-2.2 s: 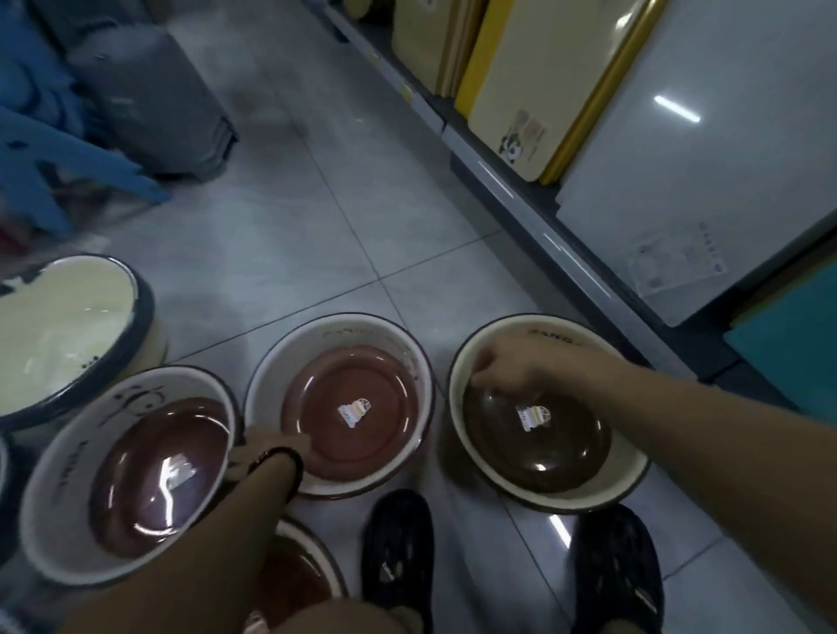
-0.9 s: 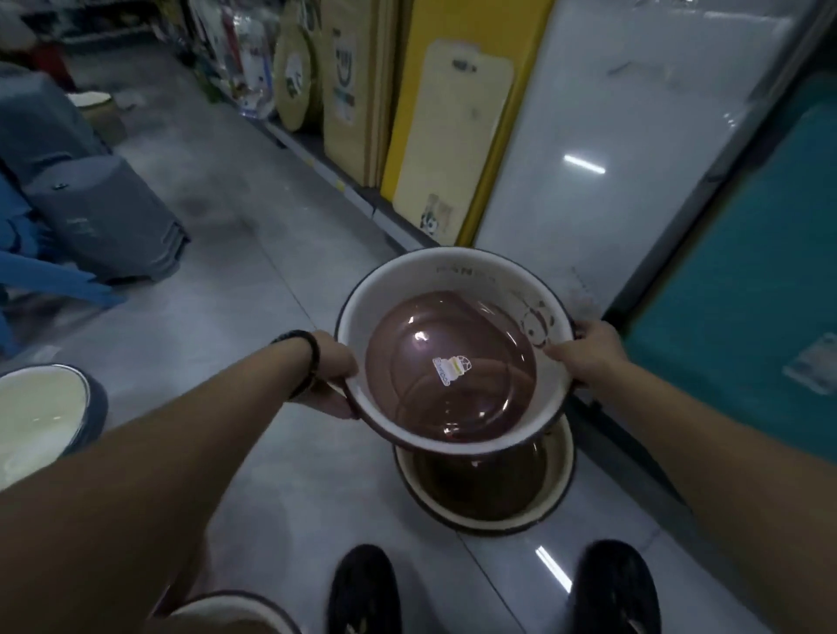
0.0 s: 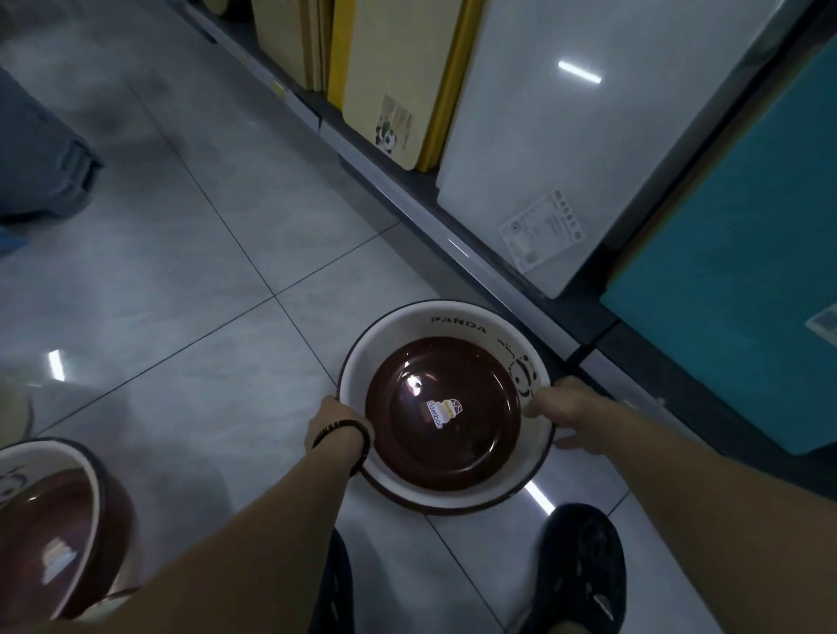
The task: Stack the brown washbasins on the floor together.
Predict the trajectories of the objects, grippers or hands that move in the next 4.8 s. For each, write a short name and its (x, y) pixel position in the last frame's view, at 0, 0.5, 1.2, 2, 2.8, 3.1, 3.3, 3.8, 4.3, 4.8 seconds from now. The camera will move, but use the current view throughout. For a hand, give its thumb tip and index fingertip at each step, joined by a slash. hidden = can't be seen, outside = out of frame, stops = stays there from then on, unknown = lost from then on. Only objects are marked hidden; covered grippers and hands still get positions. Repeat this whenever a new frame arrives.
brown panda washbasin: (446, 404) (445, 408) (441, 545) (441, 545) (441, 545) (441, 545) (441, 545) hidden hidden hidden
brown panda washbasin: outside outside outside outside (242, 431) (387, 336) (436, 323) (446, 400) (442, 413) (406, 443)
left hand: (356, 423)/(345, 414) (370, 420)/(337, 423) outside outside outside (200, 330)/(206, 329) (333, 399)/(326, 394) (365, 431)/(346, 404) (361, 443)/(342, 407) (317, 473)/(269, 454)
right hand: (525, 422)/(536, 403) (518, 410)/(529, 404) outside outside (381, 408)/(438, 378) (544, 388)/(546, 368) (553, 408)/(556, 389) (522, 459)/(539, 438) (519, 467)/(525, 459) (471, 512)/(494, 505)

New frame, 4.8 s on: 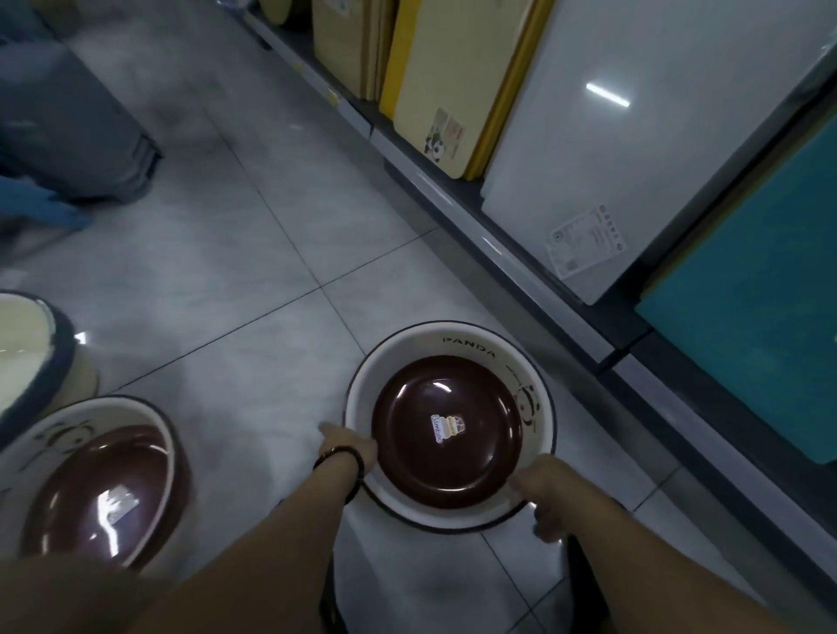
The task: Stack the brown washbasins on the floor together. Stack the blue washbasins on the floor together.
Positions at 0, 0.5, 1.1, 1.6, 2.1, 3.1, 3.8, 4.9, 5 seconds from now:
brown panda washbasin: (450, 426) (443, 443) (443, 443) (443, 443) (443, 443) hidden hidden hidden hidden
brown panda washbasin: (92, 490) (92, 490) (95, 504) (208, 382) (414, 325) (447, 427) (321, 446) (216, 447) (216, 447)
left hand: (372, 444)/(326, 425) (86, 435)/(101, 430) (62, 585)/(77, 577) (81, 527)/(94, 504) (255, 363)/(242, 377) (361, 431)/(343, 388) (210, 509)/(180, 480) outside outside
right hand: (511, 491)/(529, 489) (147, 449)/(167, 462) (168, 529)/(215, 491) (234, 388)/(295, 360) (536, 388)/(548, 363) (530, 468)/(535, 468) (375, 470)/(376, 466) outside outside

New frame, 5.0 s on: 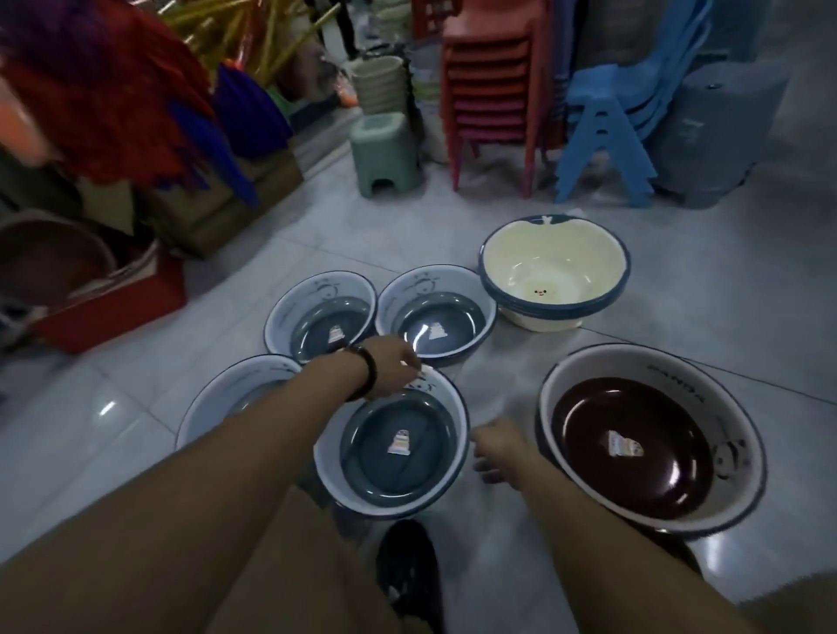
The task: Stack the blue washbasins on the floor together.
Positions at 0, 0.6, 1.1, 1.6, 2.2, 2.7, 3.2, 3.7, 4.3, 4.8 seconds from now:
blue panda washbasin: (392, 441) (366, 422) (436, 339) (621, 370) (645, 418) (637, 426) stops
blue panda washbasin: (435, 312) (435, 312) (435, 312) (435, 312) (435, 312) (435, 312) (435, 312) (437, 337) (452, 367) (444, 332)
left hand: (415, 374)/(421, 375) (353, 414)/(340, 429) (401, 394)/(378, 392) (513, 345)/(500, 320) (554, 392)/(548, 385) (550, 395)/(549, 377) (486, 359)/(474, 346) (465, 367)/(442, 379) (428, 389)/(426, 391) (395, 359)/(397, 361)
right hand: (471, 441)/(470, 447) (417, 444)/(427, 445) (508, 392)/(508, 394) (735, 398)/(727, 384) (740, 459)/(743, 463) (701, 465)/(759, 475) (593, 375)/(591, 386) (517, 392)/(515, 392) (547, 409)/(544, 409) (603, 370)/(603, 380)

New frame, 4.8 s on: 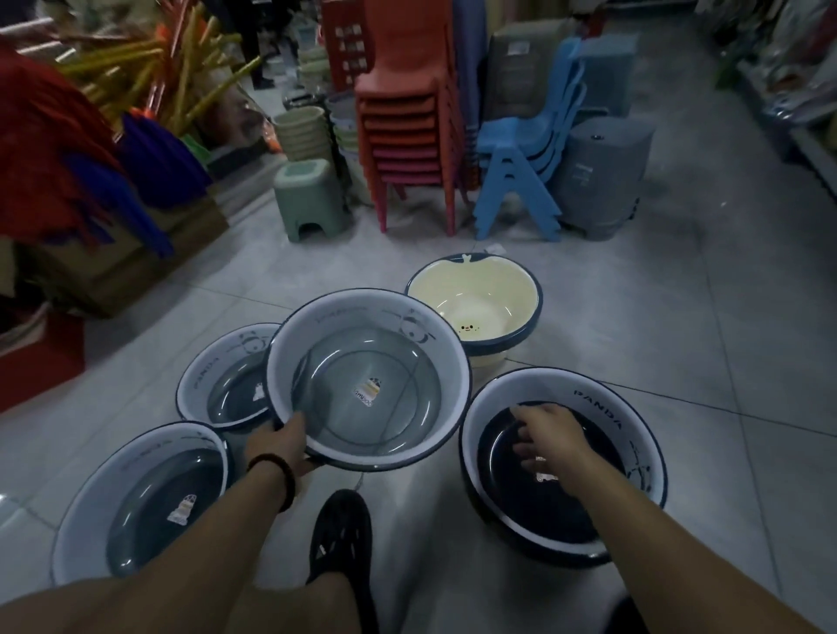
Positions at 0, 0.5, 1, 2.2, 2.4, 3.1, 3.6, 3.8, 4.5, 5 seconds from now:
blue panda washbasin: (369, 379) (557, 414) (546, 463) (570, 456) (570, 456) (570, 456) (570, 456) (570, 456) (570, 456) hidden
blue panda washbasin: (229, 376) (229, 376) (229, 376) (229, 376) (247, 379) (318, 442) (340, 406) (380, 367) (574, 428) (557, 460)
left hand: (303, 419)/(307, 421) (486, 424)/(459, 389) (486, 460)/(481, 434) (276, 421)/(255, 395) (281, 423)/(264, 396) (287, 477)/(240, 492) (279, 433)/(268, 427) (301, 385)/(289, 368) (484, 411)/(483, 387) (476, 428)/(476, 419)
right hand: (514, 410)/(515, 419) (671, 466)/(683, 451) (659, 512)/(653, 511) (345, 424)/(357, 415) (338, 438)/(349, 431) (370, 446)/(372, 448) (389, 394)/(399, 392) (459, 364)/(475, 370) (698, 461)/(703, 459) (634, 467)/(671, 474)

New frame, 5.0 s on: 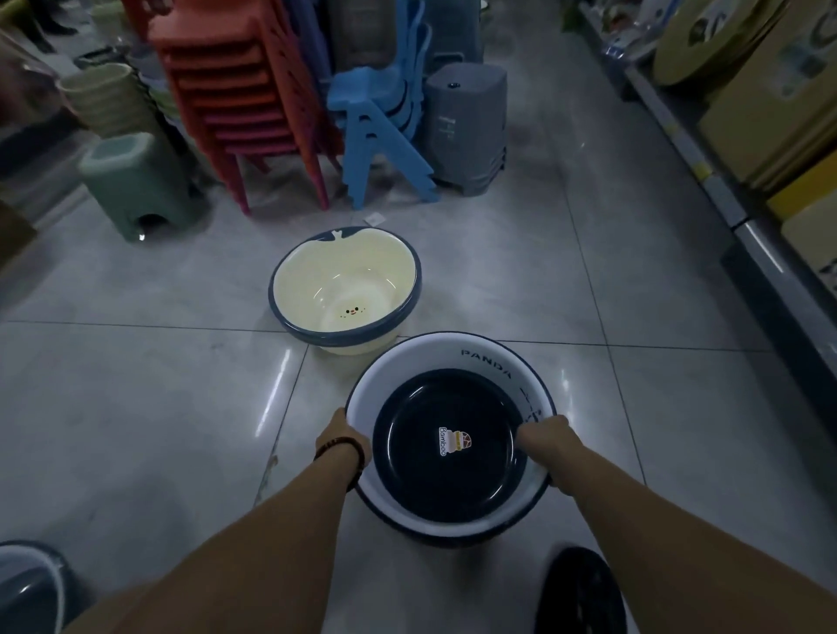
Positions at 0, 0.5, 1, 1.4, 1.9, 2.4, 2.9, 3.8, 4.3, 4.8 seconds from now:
blue panda washbasin: (33, 588) (33, 588) (33, 588) outside outside (79, 474) (374, 321) (454, 430) (450, 435) (467, 429)
left hand: (353, 435)/(355, 422) (361, 446)/(344, 429) outside outside outside (86, 558)/(101, 515) (406, 439)/(384, 394) (354, 419)/(351, 410) (365, 423)/(350, 415) (396, 449)/(401, 448)
right hand: (512, 435)/(548, 429) (507, 445)/(558, 416) (173, 549)/(183, 508) (114, 631)/(139, 605) (140, 593)/(166, 548) (137, 461)/(219, 418) (452, 384)/(454, 368) (532, 469)/(537, 476) (526, 464)/(529, 477) (424, 464)/(441, 471)

